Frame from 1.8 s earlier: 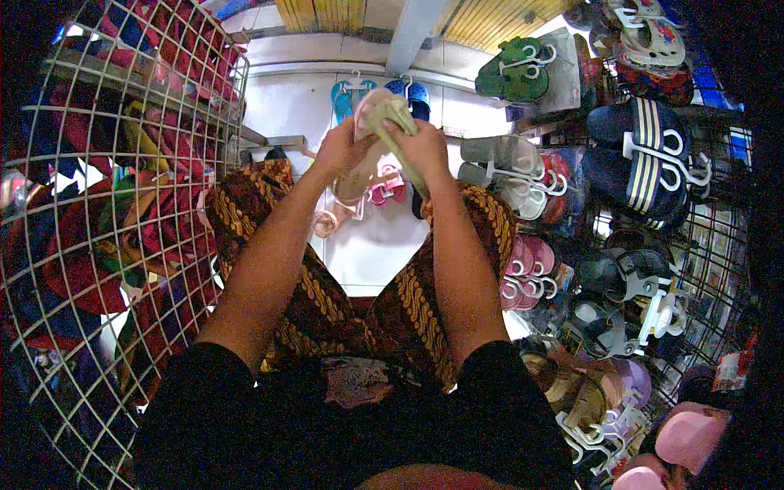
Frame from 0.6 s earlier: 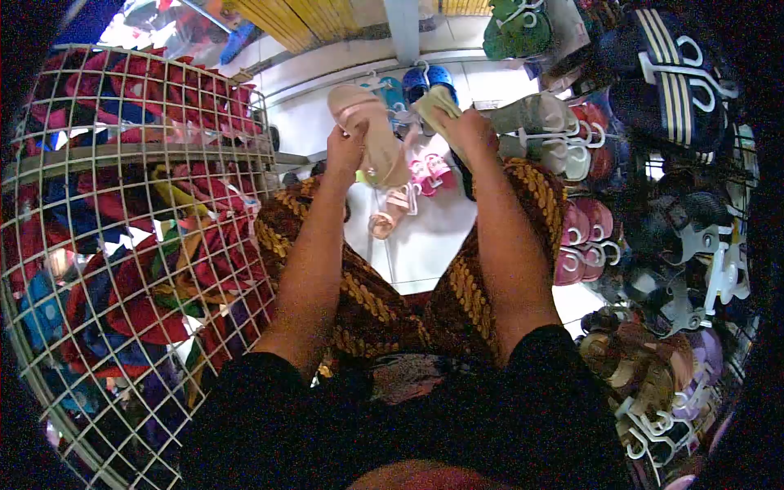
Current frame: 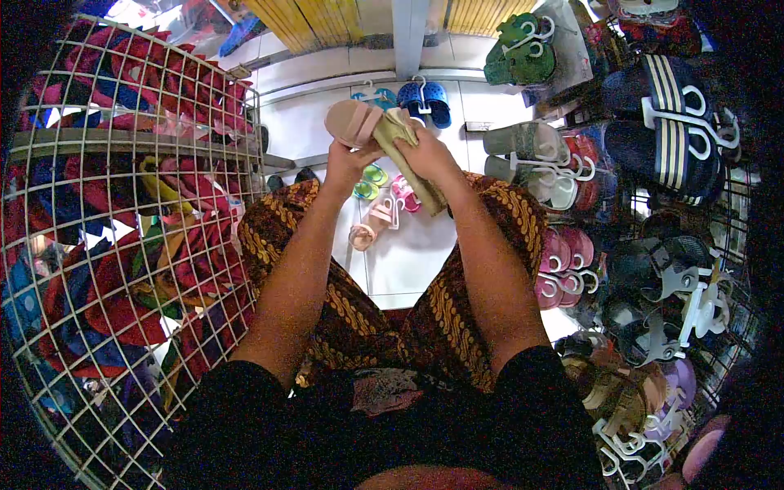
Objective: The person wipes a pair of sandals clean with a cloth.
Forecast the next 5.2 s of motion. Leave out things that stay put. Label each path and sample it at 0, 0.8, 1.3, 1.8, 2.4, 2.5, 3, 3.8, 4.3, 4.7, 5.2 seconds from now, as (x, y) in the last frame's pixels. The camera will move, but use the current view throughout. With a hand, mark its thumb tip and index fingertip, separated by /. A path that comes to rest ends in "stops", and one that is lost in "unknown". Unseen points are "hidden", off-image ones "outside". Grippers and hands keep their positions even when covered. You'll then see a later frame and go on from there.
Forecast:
pale pink strappy sandal: (368, 129) (353, 122) (376, 152) (372, 150) (381, 168) (380, 156) (375, 151) (375, 166) (375, 170) (373, 176) (377, 165)
light green cloth: (402, 149) (391, 138) (395, 136) (420, 133) (406, 136) (419, 133) (420, 107) (407, 134) (426, 141) (421, 141) (440, 138)
left hand: (381, 145)/(374, 125) (354, 135)/(352, 128) (364, 136)/(368, 141) (363, 132)/(368, 137) (379, 155)/(377, 151) (377, 145)/(378, 142) (373, 143)/(374, 125) (376, 150)/(382, 136) (380, 156)/(377, 133) (371, 144)/(386, 143) (369, 139)/(381, 141)
right hand: (396, 140)/(409, 130) (389, 140)/(403, 131) (395, 139)/(411, 138) (415, 131)/(435, 142) (398, 131)/(416, 140) (416, 129)/(435, 141) (420, 113)/(426, 100) (409, 152)/(420, 132) (417, 148)/(421, 140) (412, 139)/(411, 140) (433, 104)/(430, 119)

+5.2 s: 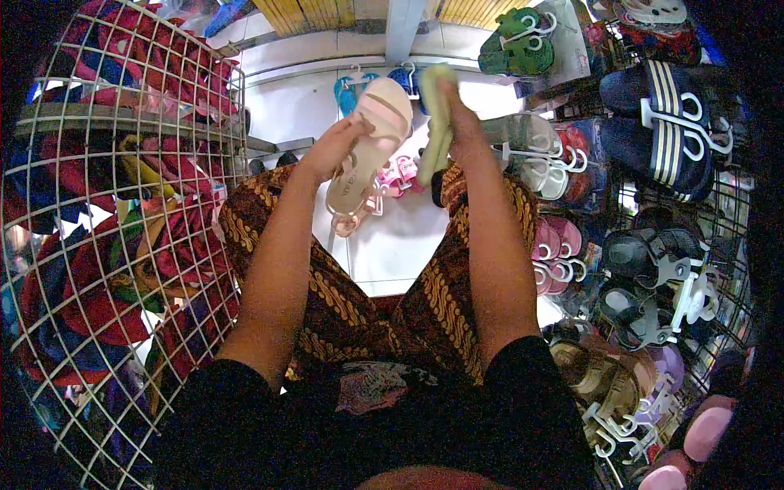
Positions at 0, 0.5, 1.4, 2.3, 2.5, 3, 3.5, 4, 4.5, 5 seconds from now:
pale pink strappy sandal: (371, 147) (360, 129) (370, 135) (369, 127) (363, 129) (353, 122) (351, 126) (353, 118) (354, 106) (345, 105)
light green cloth: (436, 122) (396, 113) (387, 117) (408, 110) (409, 106) (427, 123) (392, 119) (371, 115) (369, 111) (359, 112)
left hand: (365, 120)/(376, 123) (360, 112)/(356, 108) (366, 109)/(366, 101) (341, 98)/(373, 102) (332, 98)/(377, 102) (321, 97)/(363, 99) (327, 101)/(351, 104) (335, 104)/(350, 102) (329, 102)/(360, 91) (316, 98)/(350, 88)
right hand: (432, 88)/(425, 104) (396, 124)/(411, 108) (390, 131)/(383, 99) (412, 123)/(415, 98) (407, 111)/(416, 93) (430, 108)/(443, 95) (380, 140)/(392, 102) (375, 129)/(381, 99) (367, 125)/(377, 93) (364, 134)/(362, 107)

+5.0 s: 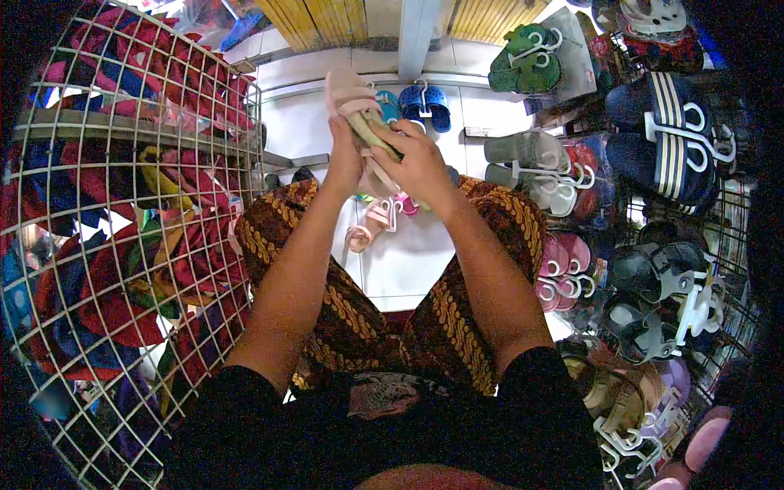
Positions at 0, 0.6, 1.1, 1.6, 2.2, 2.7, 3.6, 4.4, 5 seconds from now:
pale pink strappy sandal: (359, 125) (375, 135) (385, 147) (385, 140) (384, 149) (388, 155) (394, 171) (393, 163) (398, 155)
light green cloth: (372, 132) (439, 123) (418, 102) (436, 96) (437, 99) (428, 107) (451, 122) (431, 102) (460, 122)
left hand: (331, 118)/(364, 107) (348, 113)/(390, 121) (369, 120)/(391, 125) (388, 141)/(385, 135) (388, 141)/(387, 135) (381, 131)/(392, 134) (385, 140)/(404, 154) (390, 140)/(397, 137) (380, 128)/(406, 142)
right hand: (377, 154)/(375, 128) (447, 103)/(444, 90) (431, 129)/(423, 104) (434, 125)/(431, 101) (430, 124)/(435, 101) (422, 126)/(426, 102) (452, 112)/(448, 99) (428, 122)/(433, 101) (461, 112)/(462, 112)

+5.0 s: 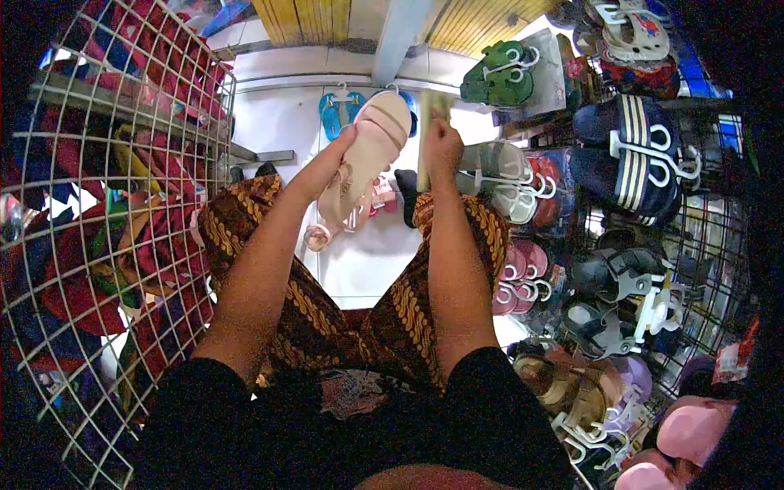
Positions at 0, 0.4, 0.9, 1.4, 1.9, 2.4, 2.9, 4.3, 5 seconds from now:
pale pink strappy sandal: (368, 154) (361, 158) (352, 146) (345, 146) (344, 147) (347, 141) (346, 146) (315, 121) (315, 130)
light green cloth: (430, 127) (400, 110) (427, 123) (368, 141) (366, 136) (396, 129) (368, 146) (368, 172) (402, 167)
left hand: (354, 127)/(376, 143) (354, 123)/(370, 129) (334, 116)/(370, 131) (325, 118)/(360, 125) (324, 116)/(356, 123) (328, 115)/(361, 123) (335, 121)/(367, 128) (322, 116)/(313, 106) (297, 109)/(326, 113)
right hand: (431, 118)/(432, 118) (406, 118)/(408, 104) (429, 111)/(446, 98) (372, 151)/(383, 131) (369, 158)/(377, 135) (387, 136)/(396, 119) (365, 163)/(371, 146) (364, 186)/(364, 177) (383, 145)/(389, 148)

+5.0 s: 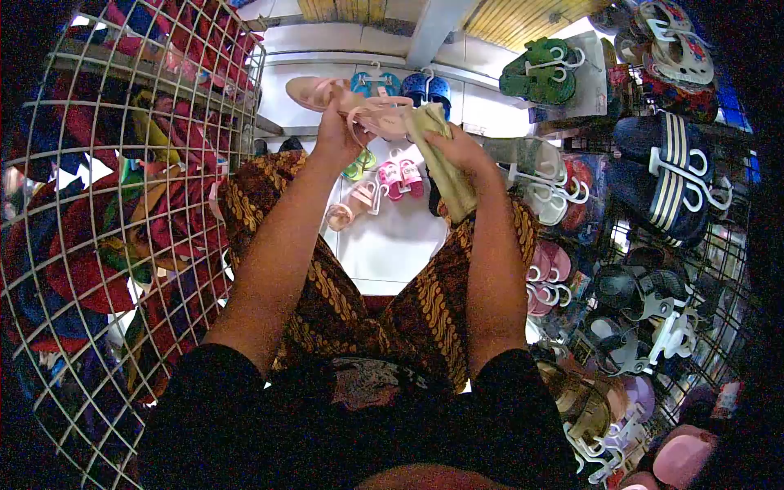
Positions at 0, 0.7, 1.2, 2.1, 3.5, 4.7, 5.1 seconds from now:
pale pink strappy sandal: (350, 108) (354, 102) (353, 103) (348, 104) (370, 122) (383, 131) (373, 120)
light green cloth: (437, 154) (425, 148) (428, 146) (411, 153) (416, 134) (436, 125) (436, 143)
left hand: (332, 84)/(363, 91) (360, 98)/(375, 95) (353, 91)/(371, 94) (354, 99)/(368, 92) (370, 95)/(386, 111) (393, 109)/(400, 116) (370, 100)/(382, 103)
right hand: (421, 131)/(425, 134) (411, 138)/(419, 140) (415, 132)/(425, 135) (403, 147)/(409, 146) (409, 121)/(413, 120) (433, 106)/(431, 114) (449, 102)/(421, 129)

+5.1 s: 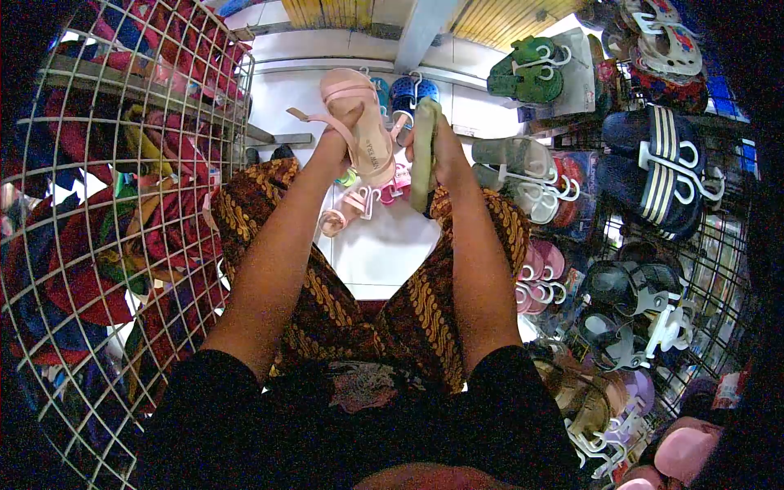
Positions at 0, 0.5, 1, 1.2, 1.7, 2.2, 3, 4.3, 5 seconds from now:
pale pink strappy sandal: (361, 126) (362, 125) (371, 135) (372, 133) (378, 133) (379, 128) (378, 124) (358, 116) (369, 138)
light green cloth: (424, 147) (397, 158) (400, 160) (399, 160) (404, 163) (424, 156) (422, 155) (431, 152) (418, 134)
left hand: (358, 107)/(369, 109) (365, 114)/(367, 113) (336, 105)/(365, 112) (357, 102)/(375, 109) (361, 104)/(385, 115) (365, 117)/(375, 118) (354, 96)/(373, 103) (343, 90)/(366, 93) (364, 108)/(381, 119)
right hand: (436, 105)/(409, 133) (393, 133)/(384, 127) (393, 135)/(388, 135) (394, 135)/(385, 130) (390, 139)/(378, 134) (423, 115)/(407, 120) (424, 117)/(401, 118) (471, 110)/(420, 119) (405, 122)/(413, 121)

